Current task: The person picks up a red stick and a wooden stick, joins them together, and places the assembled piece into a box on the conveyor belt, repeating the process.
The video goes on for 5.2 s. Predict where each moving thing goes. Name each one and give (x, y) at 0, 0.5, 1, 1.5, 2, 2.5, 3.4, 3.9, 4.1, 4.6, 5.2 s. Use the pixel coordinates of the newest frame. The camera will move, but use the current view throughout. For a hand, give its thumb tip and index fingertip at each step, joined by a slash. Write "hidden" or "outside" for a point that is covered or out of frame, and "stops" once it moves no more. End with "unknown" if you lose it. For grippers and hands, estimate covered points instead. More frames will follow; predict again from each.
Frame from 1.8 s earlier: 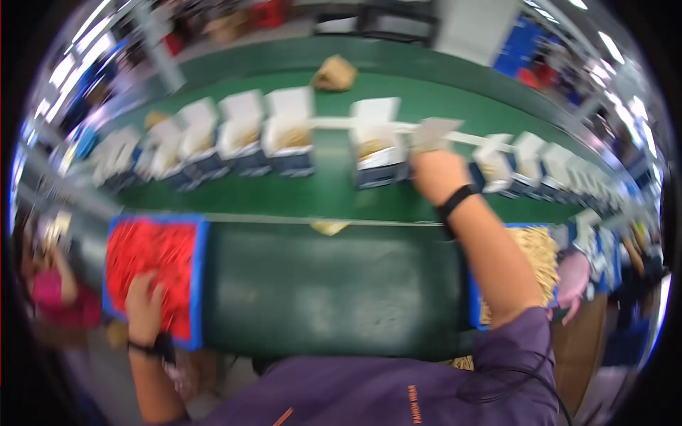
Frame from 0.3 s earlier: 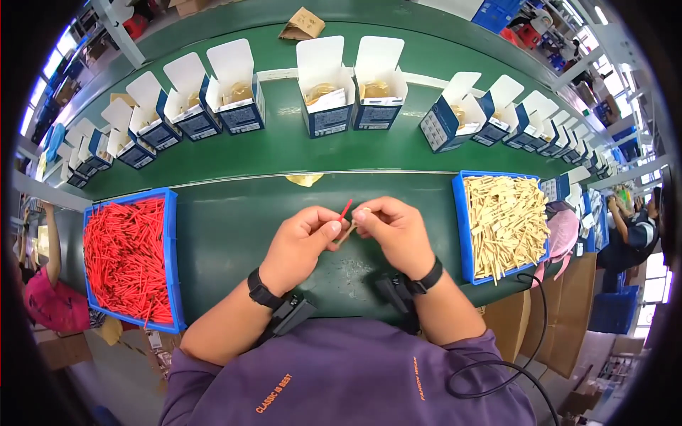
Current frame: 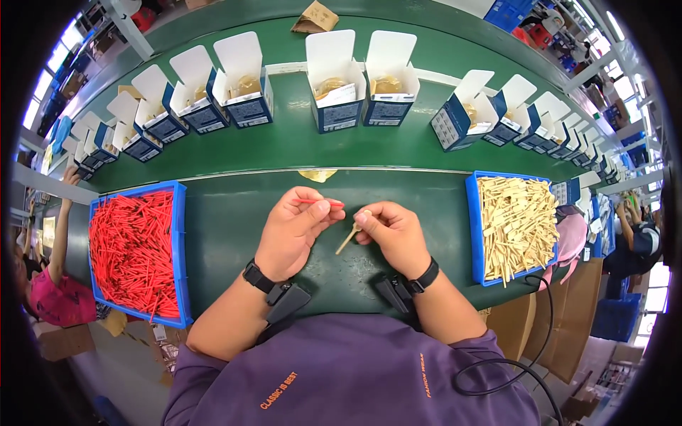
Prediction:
red stick: (323, 202) (351, 224) (433, 305) (533, 297) hidden hidden hidden hidden hidden hidden hidden
wooden stick: (350, 236) (360, 247) (369, 257) (336, 215) (337, 227) (419, 299) (412, 248) (404, 216) (386, 224) (398, 195) hidden
red stick: hidden hidden hidden hidden hidden hidden hidden hidden (244, 205) (388, 199) (450, 119)
left hand: (323, 203)/(327, 199) (350, 230)/(352, 228) (359, 254)/(365, 246) (330, 220)/(333, 213) (345, 229)/(346, 218) (385, 318)/(387, 310) (166, 281)/(159, 272) (164, 231)/(162, 230) (243, 221)/(248, 227) (380, 208)/(381, 206) (365, 198)/(366, 189)
right hand: (360, 215)/(357, 214) (362, 220)/(357, 222) (449, 301)/(445, 298) (535, 301)/(531, 300) (538, 305)/(531, 304) (410, 304)/(408, 290) (419, 242)/(416, 232) (409, 201)/(400, 201) (394, 214)/(384, 214) (401, 195)/(392, 191) (455, 112)/(456, 112)

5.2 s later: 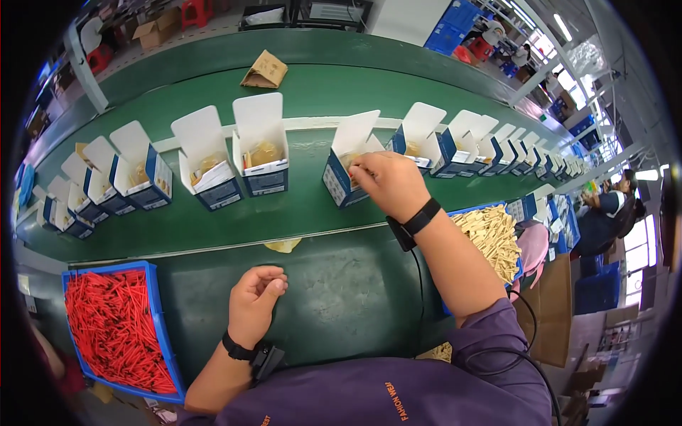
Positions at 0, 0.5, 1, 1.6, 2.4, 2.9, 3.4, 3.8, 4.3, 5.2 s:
red stick: hidden hidden hidden hidden (326, 270) (383, 229) (389, 161) (395, 173) hidden hidden
wooden stick: hidden hidden hidden (453, 219) (346, 279) (380, 237) hidden hidden hidden hidden
left hand: (278, 281)/(278, 270) (250, 299)/(250, 291) (127, 339)/(124, 323) (106, 321)/(106, 309) (325, 284)/(331, 287) (332, 290)/(337, 283) (332, 291)/(334, 278) (337, 292)/(339, 280) (342, 295)/(341, 284) (171, 343)/(166, 334)
right hand: (358, 168)/(361, 166) (338, 186)/(346, 193) (448, 189)/(445, 181) (454, 230)/(457, 228) (343, 277)/(344, 274) (400, 223)/(396, 223) (396, 158)/(399, 158) (404, 167)/(405, 166) (397, 166)/(400, 167) (381, 151)/(379, 150)

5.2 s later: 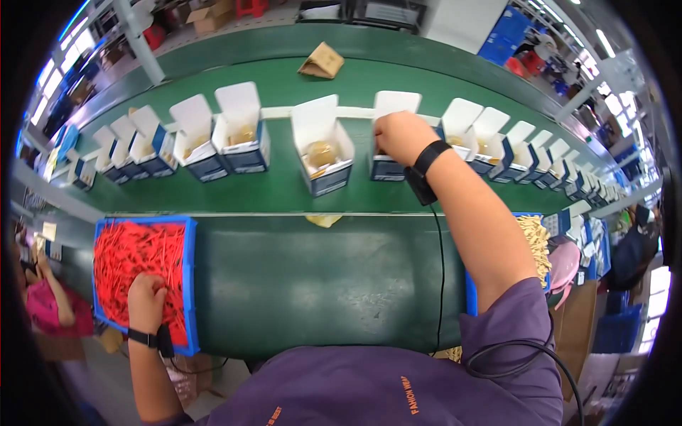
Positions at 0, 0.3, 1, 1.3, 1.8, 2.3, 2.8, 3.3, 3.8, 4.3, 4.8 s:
red stick: hidden hidden hidden hidden (317, 269) (364, 249) (376, 259) (386, 257) hidden hidden hidden
wooden stick: hidden hidden hidden hidden hidden (505, 242) (399, 255) (395, 268) (390, 281) hidden hidden
left hand: (160, 292)/(157, 284) (159, 293)/(157, 288) (159, 291)/(158, 280) (154, 287)/(152, 278) (299, 246)/(295, 249) (357, 262)/(356, 258) (366, 262)/(367, 258) (381, 264)/(379, 257) (385, 275)/(383, 255) (363, 259)/(357, 242) (368, 262)/(365, 247)
right hand: (381, 139)/(382, 138) (386, 157)/(388, 156) (378, 153)/(380, 156) (398, 150)/(397, 142) (502, 253)/(502, 246) (498, 248)/(496, 242) (403, 249)/(399, 246) (396, 253)/(389, 251) (399, 262)/(394, 265) (441, 138)/(446, 140) (446, 161)/(448, 165)

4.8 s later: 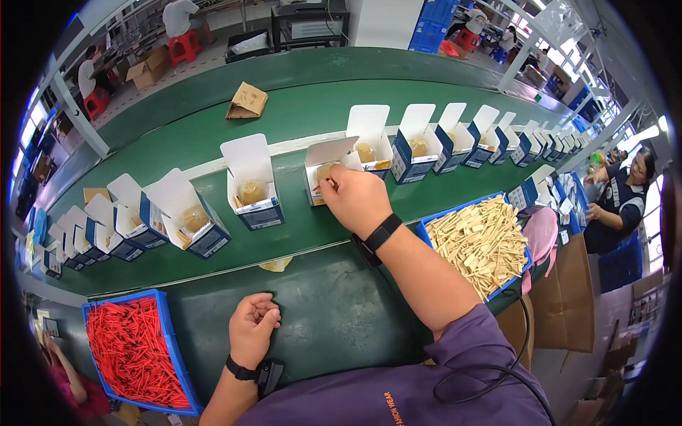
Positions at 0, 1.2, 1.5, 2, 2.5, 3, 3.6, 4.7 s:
red stick: hidden hidden hidden (284, 315) (312, 300) (339, 286) (357, 270) hidden
wooden stick: hidden hidden hidden (465, 230) (328, 298) (342, 277) (356, 262) hidden
red stick: hidden hidden hidden (277, 323) (318, 339) (316, 328) hidden (335, 331)
left hand: (275, 311)/(270, 296) (148, 366)/(143, 356) (119, 353)/(120, 353) (256, 301)/(257, 306) (329, 300)/(325, 299) (320, 287)/(323, 288) (336, 294)/(336, 286) (339, 293)/(337, 283)
right hand: (325, 180)/(333, 182) (367, 172)/(363, 158) (462, 227)/(460, 222) (454, 236)/(450, 232) (341, 300)/(334, 293) (352, 283)/(344, 274) (368, 251)/(363, 254) (350, 178)/(354, 179)

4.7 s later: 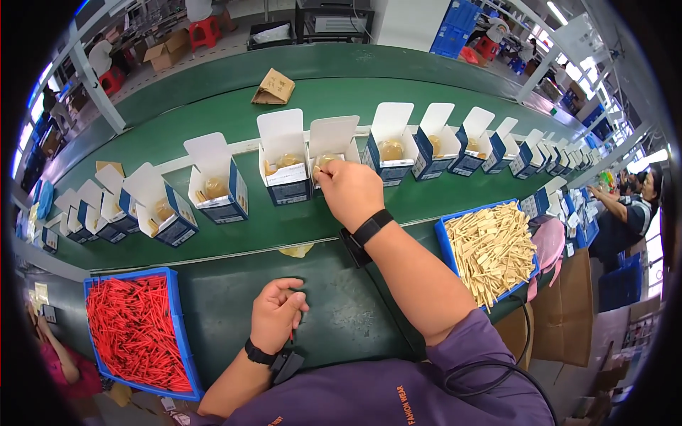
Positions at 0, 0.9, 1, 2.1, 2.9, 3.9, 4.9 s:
red stick: (292, 333) (316, 300) (317, 299) (333, 271) (358, 287) hidden hidden
left hand: (300, 294)/(300, 283) (277, 261)/(285, 258) (289, 257)/(297, 254) (336, 283)/(350, 280) (357, 294)/(366, 303) (353, 293)/(360, 281) (207, 330)/(204, 321)
right hand: (319, 173)/(326, 175) (319, 305)/(316, 304) (323, 302)/(320, 299) (471, 214)/(478, 225) (363, 277)/(358, 278) (376, 173)/(383, 176) (434, 172)/(426, 158)

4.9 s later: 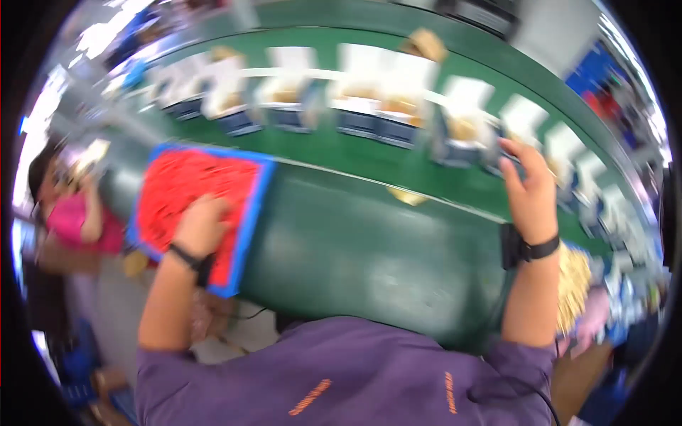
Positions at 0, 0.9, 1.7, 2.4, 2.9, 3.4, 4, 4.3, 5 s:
red stick: hidden (406, 228) (512, 138) hidden hidden hidden hidden hidden hidden
wooden stick: hidden (509, 256) (510, 142) hidden hidden hidden hidden hidden hidden
wooden stick: hidden hidden hidden hidden hidden hidden hidden (552, 243) (459, 248)
left hand: (222, 221)/(223, 212) (405, 239)/(407, 240) (401, 242)/(407, 236) unknown
right hand: (508, 161)/(505, 143) (506, 247)/(507, 247) (525, 139)/(526, 139) (494, 155)/(495, 159) (485, 149)/(484, 152) (474, 129)/(472, 127) (561, 242)/(562, 235) (549, 251)/(551, 254) (466, 256)/(467, 253)

